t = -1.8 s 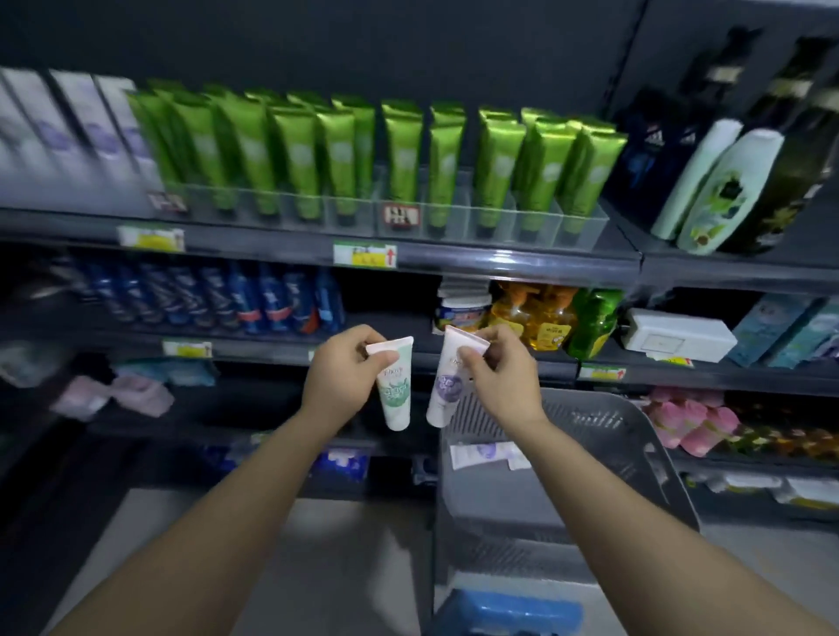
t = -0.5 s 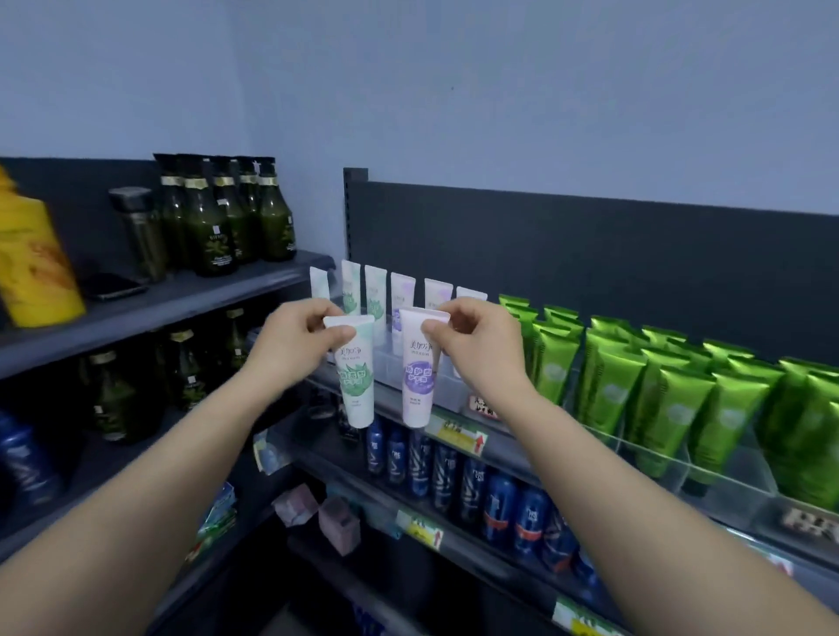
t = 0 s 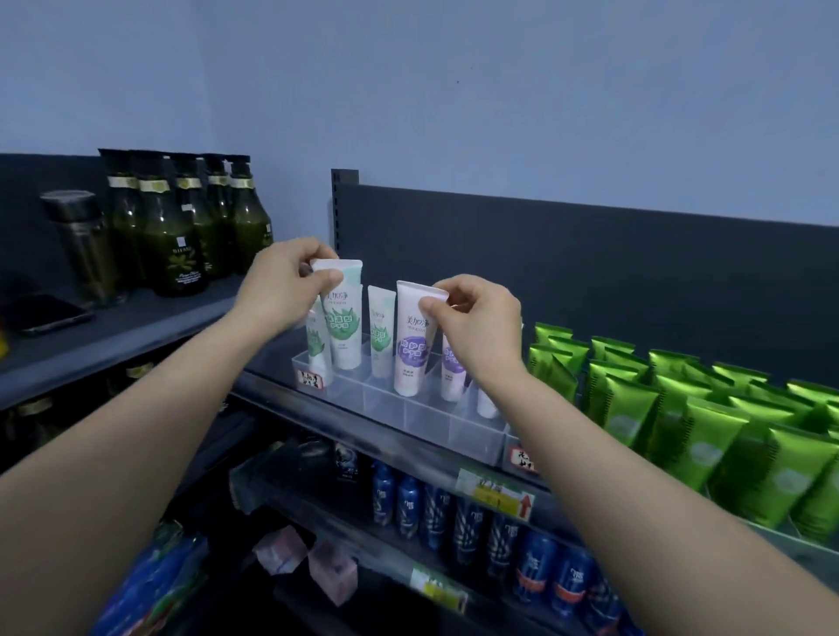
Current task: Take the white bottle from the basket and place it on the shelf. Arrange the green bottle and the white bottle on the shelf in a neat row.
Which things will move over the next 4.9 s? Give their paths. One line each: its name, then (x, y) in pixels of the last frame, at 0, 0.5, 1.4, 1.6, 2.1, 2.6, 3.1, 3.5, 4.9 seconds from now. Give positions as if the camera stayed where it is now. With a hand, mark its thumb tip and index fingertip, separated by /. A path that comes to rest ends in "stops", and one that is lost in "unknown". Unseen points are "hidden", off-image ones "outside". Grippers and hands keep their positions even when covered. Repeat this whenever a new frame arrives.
white tube with green label: (342, 315) (345, 338) (344, 350) (345, 350) (350, 360) stops
white tube with purple label: (413, 340) (393, 342) (395, 366) (394, 366) (395, 375) stops
left hand: (337, 273)/(337, 269) (358, 309)/(358, 305) (357, 314)/(359, 313) (355, 314)/(362, 311) (402, 297)/(407, 290) (632, 451)/(630, 412) outside outside outside
right hand: (429, 301)/(428, 297) (407, 308)/(409, 306) (408, 330)/(413, 326) (406, 332)/(413, 319) (434, 333)/(444, 307) (769, 541)/(792, 493) outside unknown

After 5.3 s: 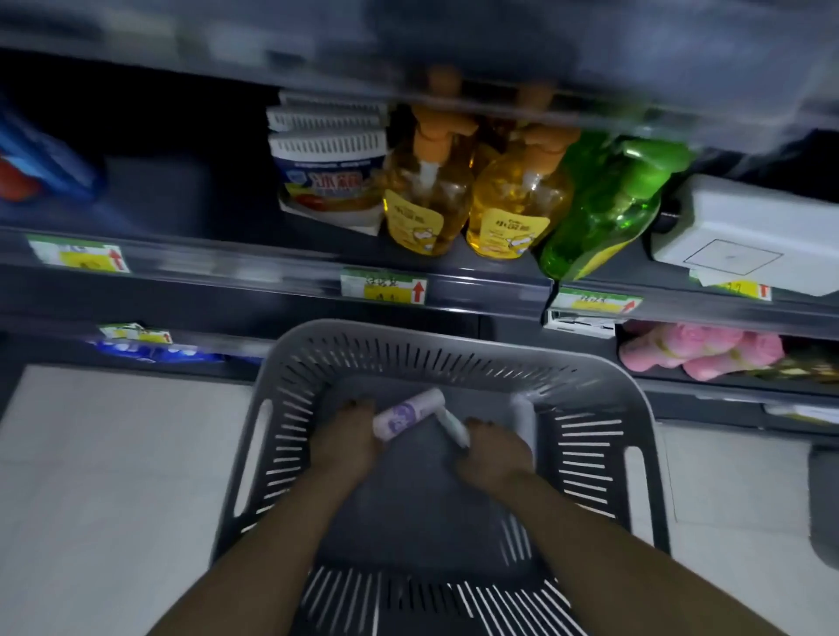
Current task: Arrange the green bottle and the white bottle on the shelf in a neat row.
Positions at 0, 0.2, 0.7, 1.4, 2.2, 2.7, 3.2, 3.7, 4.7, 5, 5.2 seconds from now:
white tube with purple label: (408, 413) (390, 416) outside hidden hidden hidden hidden hidden hidden hidden hidden
white tube with green label: (454, 428) (445, 425) (183, 409) hidden hidden hidden hidden hidden hidden hidden hidden
left hand: (383, 429)/(372, 412) (372, 421)/(369, 417) outside unknown
right hand: (460, 451)/(463, 432) (441, 443)/(441, 426) (142, 391)/(152, 354) unknown

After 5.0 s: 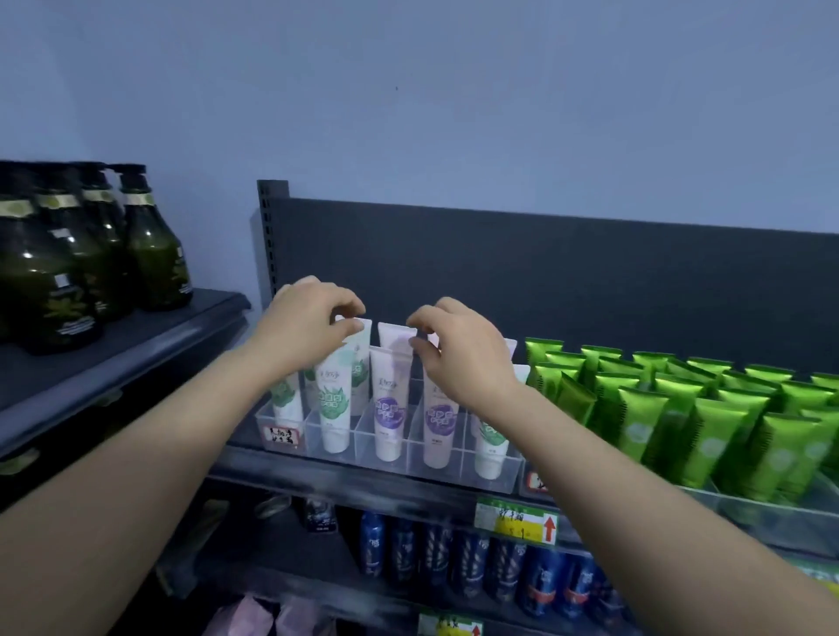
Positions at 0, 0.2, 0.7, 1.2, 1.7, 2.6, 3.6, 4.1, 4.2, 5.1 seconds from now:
white tube with green label: (286, 397) (286, 397) (275, 381) (281, 380) (278, 380) (284, 369) stops
left hand: (363, 314)/(365, 309) (309, 316)/(313, 308) (270, 350)/(283, 343) (278, 352)/(286, 345) (280, 350)/(288, 342) (333, 347)/(336, 346) (375, 349)/(381, 336) (385, 352)/(385, 351) (385, 353)/(386, 350) (397, 336)/(398, 339)
right hand: (413, 332)/(409, 319) (369, 321)/(364, 312) (308, 313)/(313, 304) (316, 320)/(314, 322) (314, 322)/(316, 316) (357, 329)/(356, 329) (390, 328)/(393, 324) (406, 333)/(406, 331) (404, 333)/(404, 331) (418, 325)/(419, 317)

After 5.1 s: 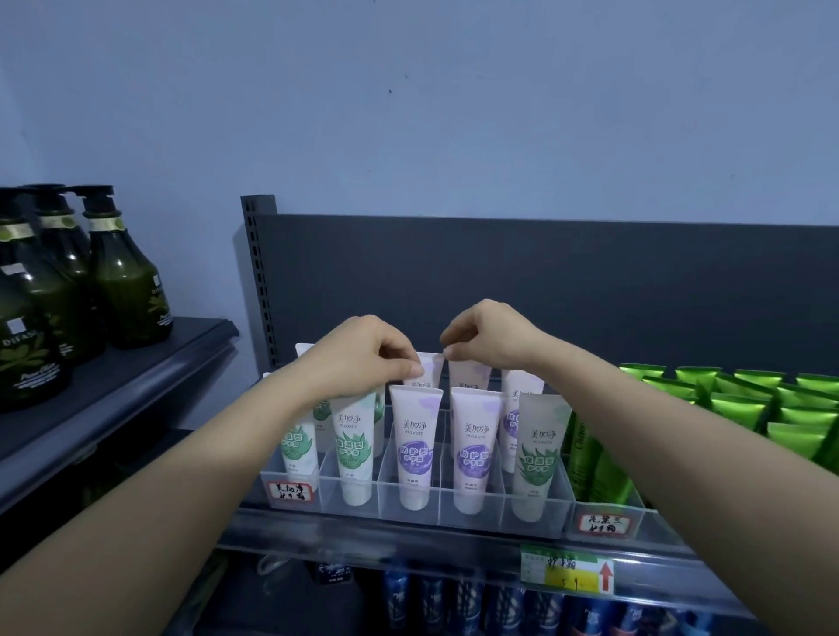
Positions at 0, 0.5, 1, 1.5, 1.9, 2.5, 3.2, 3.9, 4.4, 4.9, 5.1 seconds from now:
left hand: (424, 370)/(424, 373) (484, 417)/(477, 405) (482, 416)/(479, 408) (482, 421)/(485, 410) (544, 411)/(541, 395) (536, 408)/(536, 405) (600, 387)/(597, 383) (605, 402)/(611, 401) (602, 403)/(602, 400) (584, 353)/(586, 350) (581, 367)/(578, 360)
right hand: (441, 352)/(440, 341) (472, 360)/(472, 357) (478, 360)/(474, 359) (475, 361)/(475, 359) (513, 370)/(512, 364) (520, 369)/(516, 366) (606, 360)/(631, 375) (625, 416)/(613, 410) (622, 415)/(614, 407) (627, 371)/(615, 366) (616, 375)/(602, 371)

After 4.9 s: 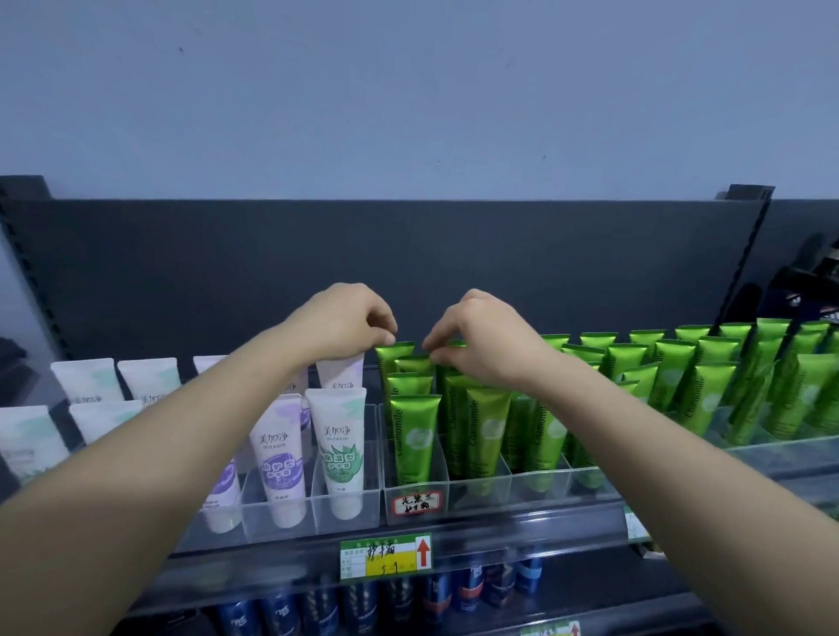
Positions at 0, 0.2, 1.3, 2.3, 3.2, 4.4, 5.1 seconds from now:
left hand: (393, 336)/(398, 333) (398, 350)/(396, 343) (402, 349)/(409, 347) (412, 332)/(415, 332) (473, 374)/(470, 368) (460, 357)/(454, 360) (455, 362)/(445, 362)
right hand: (429, 350)/(419, 346) (425, 355)/(413, 352) (419, 358)/(407, 357) (455, 336)/(441, 335) (490, 401)/(481, 386) (481, 372)/(473, 364) (484, 369)/(477, 364)

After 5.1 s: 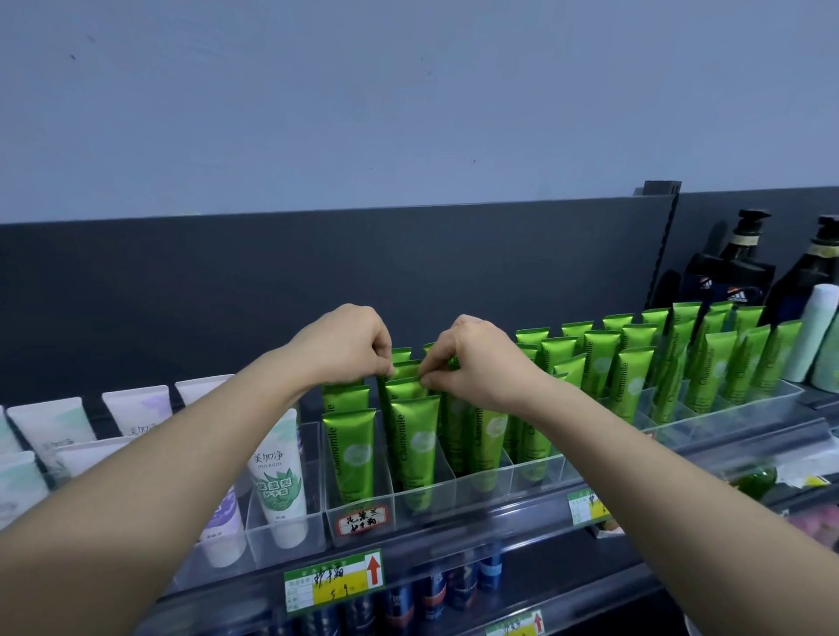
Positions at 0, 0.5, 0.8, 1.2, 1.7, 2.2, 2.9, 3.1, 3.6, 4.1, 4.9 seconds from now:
shiny green tube: (489, 437) (489, 437) (489, 437) (489, 437) (489, 437) (490, 429) (476, 435) stops
left hand: (394, 371)/(383, 373) (399, 372)/(383, 371) (385, 350)/(390, 340) (376, 362)/(375, 361) (401, 336)/(401, 340) (454, 376)/(457, 372) (460, 366)/(460, 367) (460, 368)/(458, 368) (445, 329)/(443, 334) (430, 339)/(429, 342) (436, 339)/(432, 343)
right hand: (420, 376)/(414, 371) (413, 356)/(411, 357) (403, 360)/(399, 356) (401, 361)/(394, 361) (427, 333)/(427, 332) (493, 392)/(486, 380) (489, 391)/(480, 388) (485, 393)/(479, 388) (479, 341)/(472, 340) (466, 347)/(457, 349) (457, 353)/(449, 349)

